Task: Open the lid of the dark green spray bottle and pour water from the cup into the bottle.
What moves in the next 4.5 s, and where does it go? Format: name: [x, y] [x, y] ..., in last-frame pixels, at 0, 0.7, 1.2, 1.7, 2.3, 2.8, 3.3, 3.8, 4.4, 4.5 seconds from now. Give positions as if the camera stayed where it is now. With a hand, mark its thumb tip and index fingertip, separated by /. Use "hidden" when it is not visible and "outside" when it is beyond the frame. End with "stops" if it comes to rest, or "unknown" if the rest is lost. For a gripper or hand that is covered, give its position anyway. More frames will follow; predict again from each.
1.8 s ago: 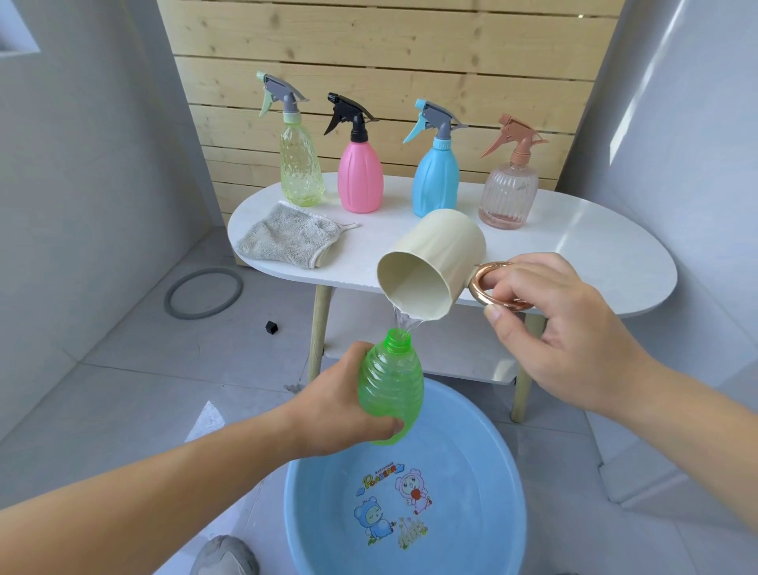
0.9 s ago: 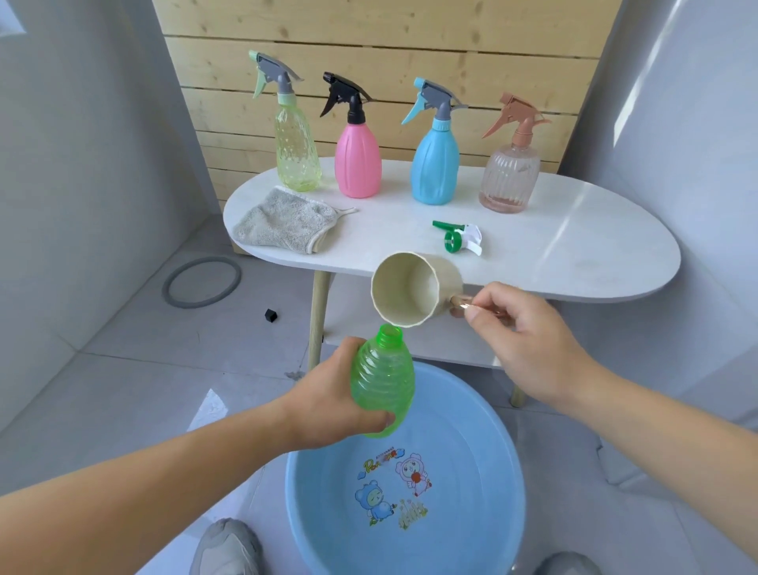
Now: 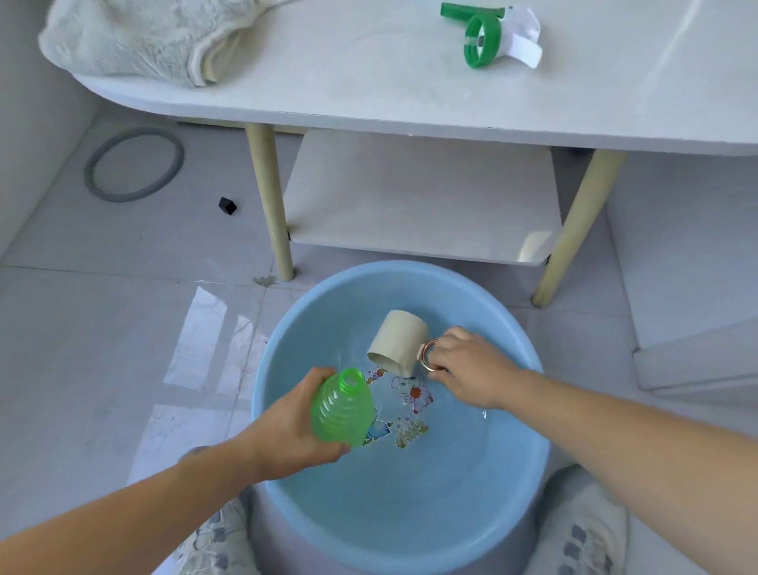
dark green ribbed bottle: [343, 409] [346, 414] [330, 414] [293, 360] [297, 342] [314, 334] [320, 334] [326, 332] [325, 339] [326, 339]
cream cup with ring handle: [398, 343] [400, 344] [379, 352] [363, 249] hidden [382, 48] [395, 24] outside hidden hidden
left hand: [345, 447]/[343, 380] [350, 450]/[346, 387] [333, 455]/[331, 383] [301, 423]/[296, 312] [325, 441]/[300, 278] [343, 427]/[316, 277] [349, 421]/[318, 279] [352, 416]/[321, 279] [351, 429]/[325, 284] [350, 427]/[324, 289]
right hand: [428, 373]/[436, 371] [430, 378]/[433, 370] [416, 350]/[420, 366] [448, 241]/[449, 278] unknown

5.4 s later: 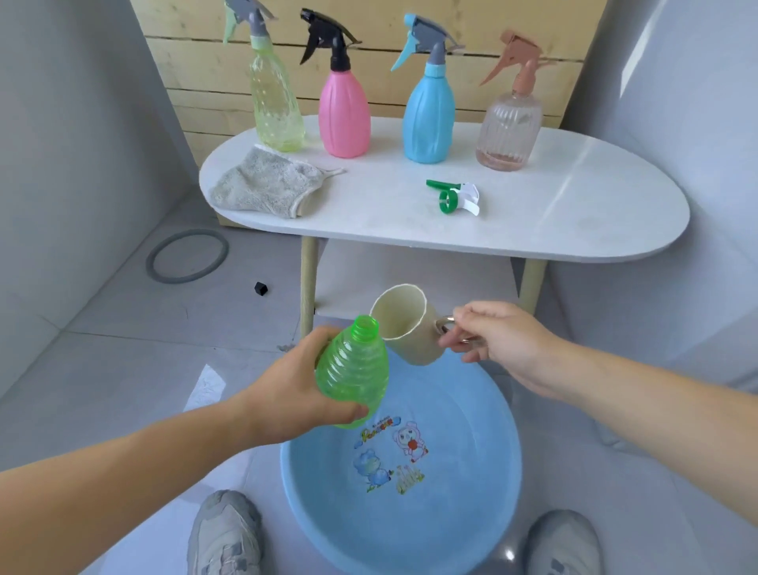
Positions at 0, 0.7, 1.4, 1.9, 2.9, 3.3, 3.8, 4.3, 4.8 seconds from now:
dark green ribbed bottle: [353, 370] [362, 422] [360, 426] [347, 404] [350, 339] [368, 330] [365, 327] [366, 330] [368, 333]
cream cup with ring handle: [409, 324] [402, 392] [396, 394] [390, 409] [388, 223] [405, 211] [413, 218] [410, 212] [411, 204]
left hand: [364, 412]/[356, 347] [372, 453]/[362, 401] [369, 456]/[359, 407] [355, 437]/[345, 385] [365, 382]/[347, 311] [385, 370]/[365, 305] [381, 366]/[360, 303] [382, 371]/[362, 304] [384, 373]/[364, 307]
right hand: [452, 311]/[450, 334] [428, 414]/[431, 419] [423, 421]/[425, 420] [414, 412]/[422, 426] [455, 227]/[461, 267] [469, 224]/[475, 251] [474, 232]/[477, 255] [470, 236]/[475, 257] [475, 232]/[475, 251]

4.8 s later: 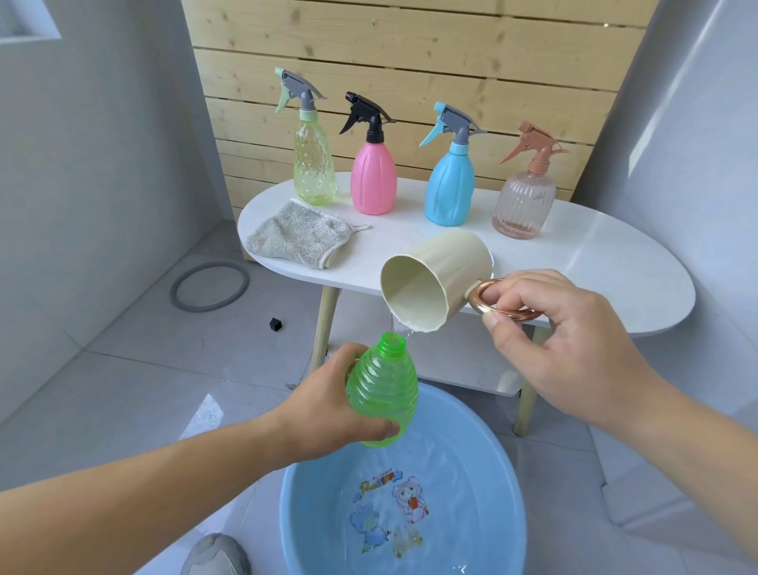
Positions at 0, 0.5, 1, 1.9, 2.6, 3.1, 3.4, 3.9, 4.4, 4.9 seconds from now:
dark green ribbed bottle: [383, 388] [384, 390] [382, 393] [361, 480] [357, 477] [346, 449] [343, 420] [361, 401] [376, 401] [377, 399]
cream cup with ring handle: [436, 280] [432, 272] [422, 288] [411, 449] [402, 460] [394, 443] [403, 379] [422, 305] stops
left hand: [396, 429]/[381, 361] [397, 434]/[382, 364] [393, 434]/[379, 368] [365, 517]/[364, 455] [363, 514]/[361, 453] [353, 489]/[347, 426] [346, 463]/[353, 385] [372, 451]/[370, 372] [389, 448]/[381, 367] [392, 446]/[383, 365]
right hand: [492, 312]/[491, 326] [488, 318]/[498, 329] [472, 338]/[482, 347] [428, 478]/[435, 479] [428, 495]/[430, 493] [424, 439]/[425, 459] [445, 377]/[445, 400] [489, 310]/[483, 342] [480, 319]/[472, 335] [489, 322]/[481, 338]

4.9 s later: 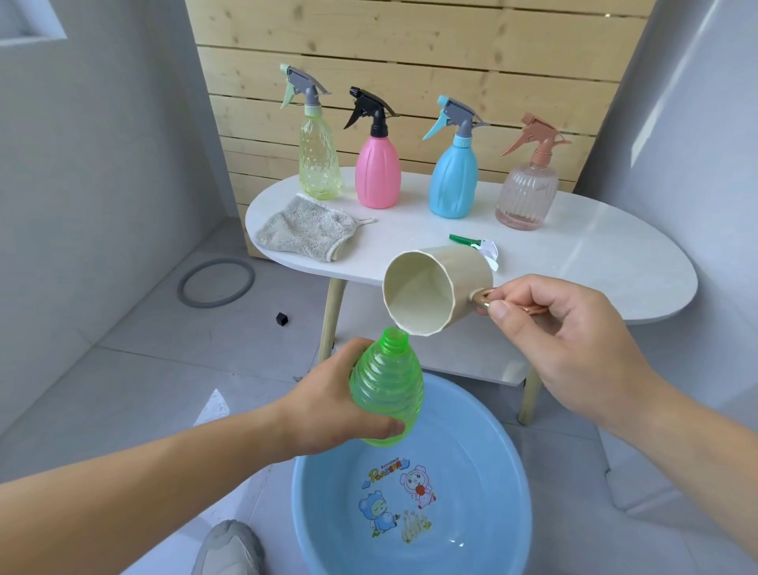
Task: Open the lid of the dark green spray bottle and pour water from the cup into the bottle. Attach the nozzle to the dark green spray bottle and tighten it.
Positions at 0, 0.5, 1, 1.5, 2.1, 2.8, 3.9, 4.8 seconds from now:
dark green ribbed bottle: [387, 384] [387, 388] [387, 390] [383, 385] [392, 382] [409, 365] [506, 281] [502, 280]
cream cup with ring handle: [436, 289] [437, 284] [436, 284] [444, 297] [476, 318] [487, 306] [593, 252] [601, 240]
left hand: [403, 428]/[392, 352] [401, 431]/[390, 358] [403, 432]/[391, 359] [396, 425]/[387, 356] [406, 423]/[396, 356] [427, 408]/[413, 342] [516, 320]/[507, 264] [515, 316]/[504, 262]
right hand: [495, 306]/[488, 322] [498, 305]/[500, 324] [491, 310]/[498, 327] [498, 305]/[491, 323] [510, 351]/[527, 360] [521, 340]/[535, 346] [654, 235]/[647, 247] [644, 182]/[636, 191]

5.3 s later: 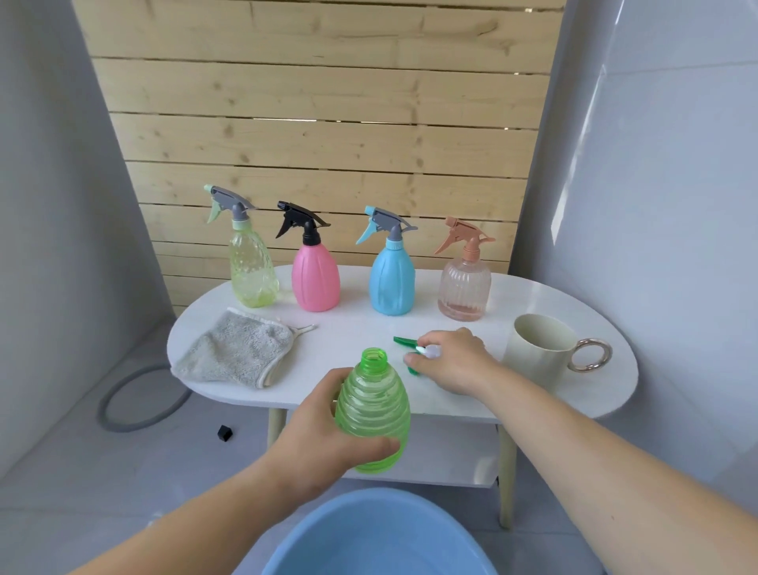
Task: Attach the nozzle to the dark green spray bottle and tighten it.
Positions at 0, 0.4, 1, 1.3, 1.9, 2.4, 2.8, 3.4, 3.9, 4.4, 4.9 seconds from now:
dark green ribbed bottle: [373, 408] [349, 406] [354, 395] [368, 388] [388, 353] [396, 346] [395, 344] [399, 347] stops
white and green spray nozzle: [422, 352] [422, 311] [465, 242] [431, 252] [391, 271] stops
left hand: [395, 452]/[376, 385] [371, 448]/[354, 384] [378, 433]/[350, 374] [395, 424]/[368, 364] [412, 384]/[390, 332] [417, 371]/[401, 326] [417, 367]/[402, 322] [423, 369]/[402, 324] stops
right hand: [404, 354]/[415, 344] [398, 329]/[410, 319] [446, 279]/[446, 249] [412, 309]/[408, 273] [403, 297]/[372, 239] [412, 291]/[378, 244] [411, 300]/[374, 248] [391, 306]/[372, 248] [383, 306]/[375, 246] [385, 303]/[377, 245] [387, 311]/[380, 245]

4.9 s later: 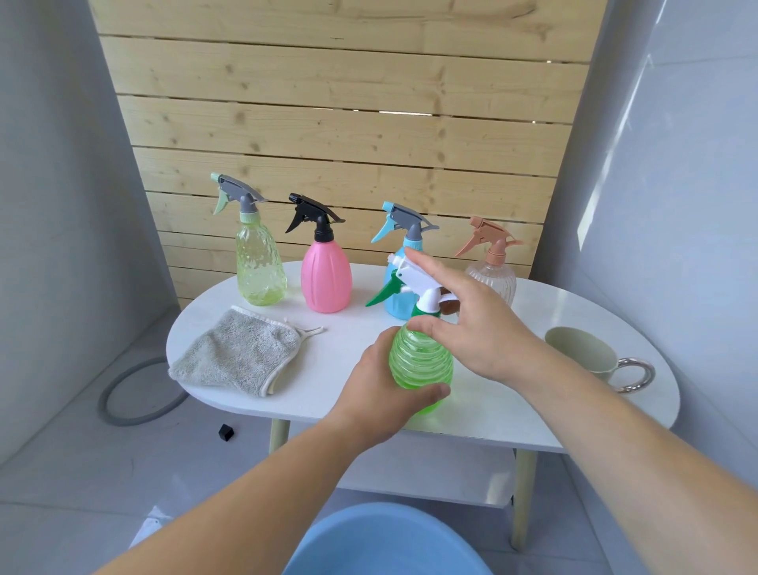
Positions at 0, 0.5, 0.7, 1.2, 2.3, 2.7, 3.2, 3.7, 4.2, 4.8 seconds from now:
white and green spray nozzle: [413, 280] [411, 281] [415, 281] [416, 284] [420, 286] [421, 286] [420, 285] [426, 284] stops
right hand: [407, 320]/[403, 246] [407, 312]/[399, 248] [411, 319]/[399, 251] [429, 313]/[404, 254] [436, 317]/[401, 258] [430, 316]/[403, 253] [412, 318]/[404, 254] [419, 324]/[410, 254] [429, 320]/[423, 297] [431, 324]/[436, 319]

